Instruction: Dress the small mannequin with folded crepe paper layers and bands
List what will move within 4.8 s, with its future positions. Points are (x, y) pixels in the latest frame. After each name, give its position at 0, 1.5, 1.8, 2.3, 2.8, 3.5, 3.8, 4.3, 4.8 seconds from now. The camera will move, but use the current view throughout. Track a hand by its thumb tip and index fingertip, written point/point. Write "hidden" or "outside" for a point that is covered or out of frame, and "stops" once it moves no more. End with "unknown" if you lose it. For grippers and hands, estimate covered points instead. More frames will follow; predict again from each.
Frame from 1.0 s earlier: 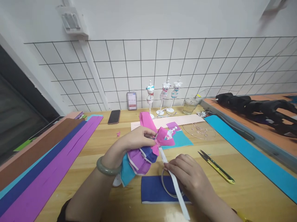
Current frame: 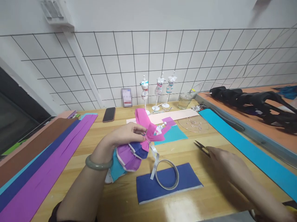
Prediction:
small mannequin in tiered crepe paper dress: (135, 150) (138, 154) (137, 154) (136, 155) (136, 157) (131, 151) (134, 150) stops
left hand: (145, 141)/(152, 139) (149, 145)/(157, 141) (147, 146)/(157, 140) (147, 146)/(156, 141) (146, 147)/(156, 142) (145, 142)/(151, 141) (149, 142)/(154, 141) (150, 143)/(156, 143) (150, 145)/(155, 144)

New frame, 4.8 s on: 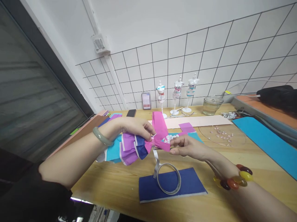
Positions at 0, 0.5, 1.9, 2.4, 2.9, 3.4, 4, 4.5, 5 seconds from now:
small mannequin in tiered crepe paper dress: (138, 146) (138, 146) (126, 138) (133, 138) (135, 138) (135, 139) (135, 142) (137, 138) (135, 133)
yellow and black craft snips: (167, 148) (167, 147) (158, 149) (139, 143) stops
left hand: (151, 143)/(157, 143) (152, 142)/(157, 143) (122, 130)/(129, 125) (130, 131)/(136, 125) (133, 131)/(139, 126) (133, 132)/(148, 117) (139, 139)/(154, 121) (136, 134)/(155, 119) (126, 112)/(142, 108)
right hand: (169, 153)/(166, 153) (169, 153)/(168, 153) (161, 148)/(159, 148) (136, 131)/(139, 131) (137, 134)/(142, 130) (145, 119)/(146, 120) (146, 122)/(138, 128) (148, 119)/(140, 125) (148, 118)/(145, 122)

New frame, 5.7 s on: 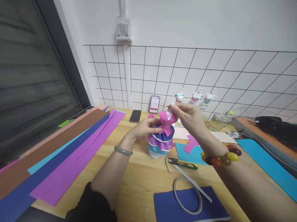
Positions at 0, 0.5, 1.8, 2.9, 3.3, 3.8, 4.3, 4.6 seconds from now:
small mannequin in tiered crepe paper dress: (162, 133) (161, 129) (159, 131) (156, 131) (156, 132) (156, 133) (156, 131) (158, 131)
thin roll of white double-sided tape: (187, 195) (187, 195) (187, 195) (187, 195) (187, 195) (186, 193) (256, 196) (271, 205)
yellow and black craft snips: (183, 164) (183, 164) (183, 164) (179, 164) (184, 163) (185, 176) (264, 185) (281, 196)
left hand: (164, 132)/(169, 121) (160, 123)/(157, 126) (163, 126)/(162, 111) (158, 126)/(153, 102) (159, 128)/(155, 103) (159, 128)/(155, 102) (160, 125)/(156, 103) (162, 124)/(157, 104)
right hand: (170, 106)/(169, 113) (170, 101)/(168, 106) (166, 104)/(165, 103) (185, 168)/(181, 165) (190, 166)/(185, 163) (189, 180)/(183, 177) (258, 188)/(259, 187) (276, 200)/(274, 195)

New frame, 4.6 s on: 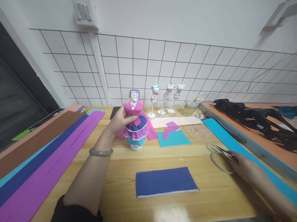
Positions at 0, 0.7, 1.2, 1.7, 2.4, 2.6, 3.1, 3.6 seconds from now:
small mannequin in tiered crepe paper dress: (135, 124) (135, 127) (135, 126) (136, 126) (148, 112) (148, 118) (146, 122) (146, 122)
thin roll of white double-sided tape: (223, 163) (215, 164) stops
long hot pink crepe paper strip: (150, 129) (150, 129) (150, 129) (119, 116) (125, 121) (119, 123) (93, 119) (53, 96)
left hand: (138, 117)/(132, 98) (137, 121)/(136, 102) (137, 123)/(136, 101) (126, 109)/(130, 112) (116, 122)/(111, 115) (96, 106)/(91, 101) (71, 99)/(64, 92) (42, 96)/(27, 78)
right hand: (225, 158)/(224, 155) (150, 116)/(147, 100) (132, 98)/(132, 105) (137, 97)/(137, 102) (155, 81)/(154, 84) (152, 87)/(151, 90) (147, 94)/(147, 98) (160, 101)/(159, 93)

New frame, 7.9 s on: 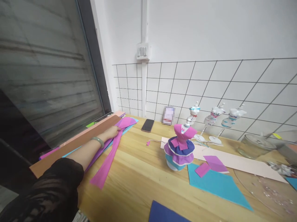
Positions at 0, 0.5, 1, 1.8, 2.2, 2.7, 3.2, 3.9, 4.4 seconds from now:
folded navy crepe paper with white edge: (167, 214) (167, 214) (167, 214) outside outside outside (194, 217) (215, 190) (219, 190)
long purple crepe paper sheet: (106, 144) (103, 146) (113, 147) stops
left hand: (123, 130)/(122, 127) (120, 128)/(120, 126) (126, 135)/(127, 126) (165, 216)/(162, 207) (159, 208)/(157, 209) (157, 207)/(152, 208) (191, 193)/(191, 196) (208, 173)/(207, 170) (201, 153)/(191, 164)

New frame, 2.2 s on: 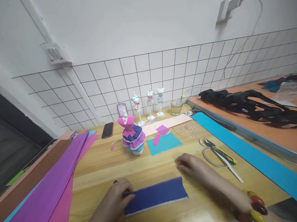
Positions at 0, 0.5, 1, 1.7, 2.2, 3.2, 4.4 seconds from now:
folded navy crepe paper with white edge: (156, 195) (154, 199) (162, 177) (163, 150) (166, 148) (161, 135) (145, 122)
left hand: (133, 196)/(132, 199) (128, 198)/(126, 203) (143, 166)/(146, 168) (141, 146)/(143, 144) (133, 135)/(133, 146) (128, 130)/(128, 133) (117, 124)/(111, 121)
right hand: (180, 165)/(178, 167) (185, 158)/(183, 162) (164, 157)/(158, 149) (143, 143)/(147, 148) (143, 138)/(151, 144) (152, 131)/(154, 131) (164, 112)/(163, 101)

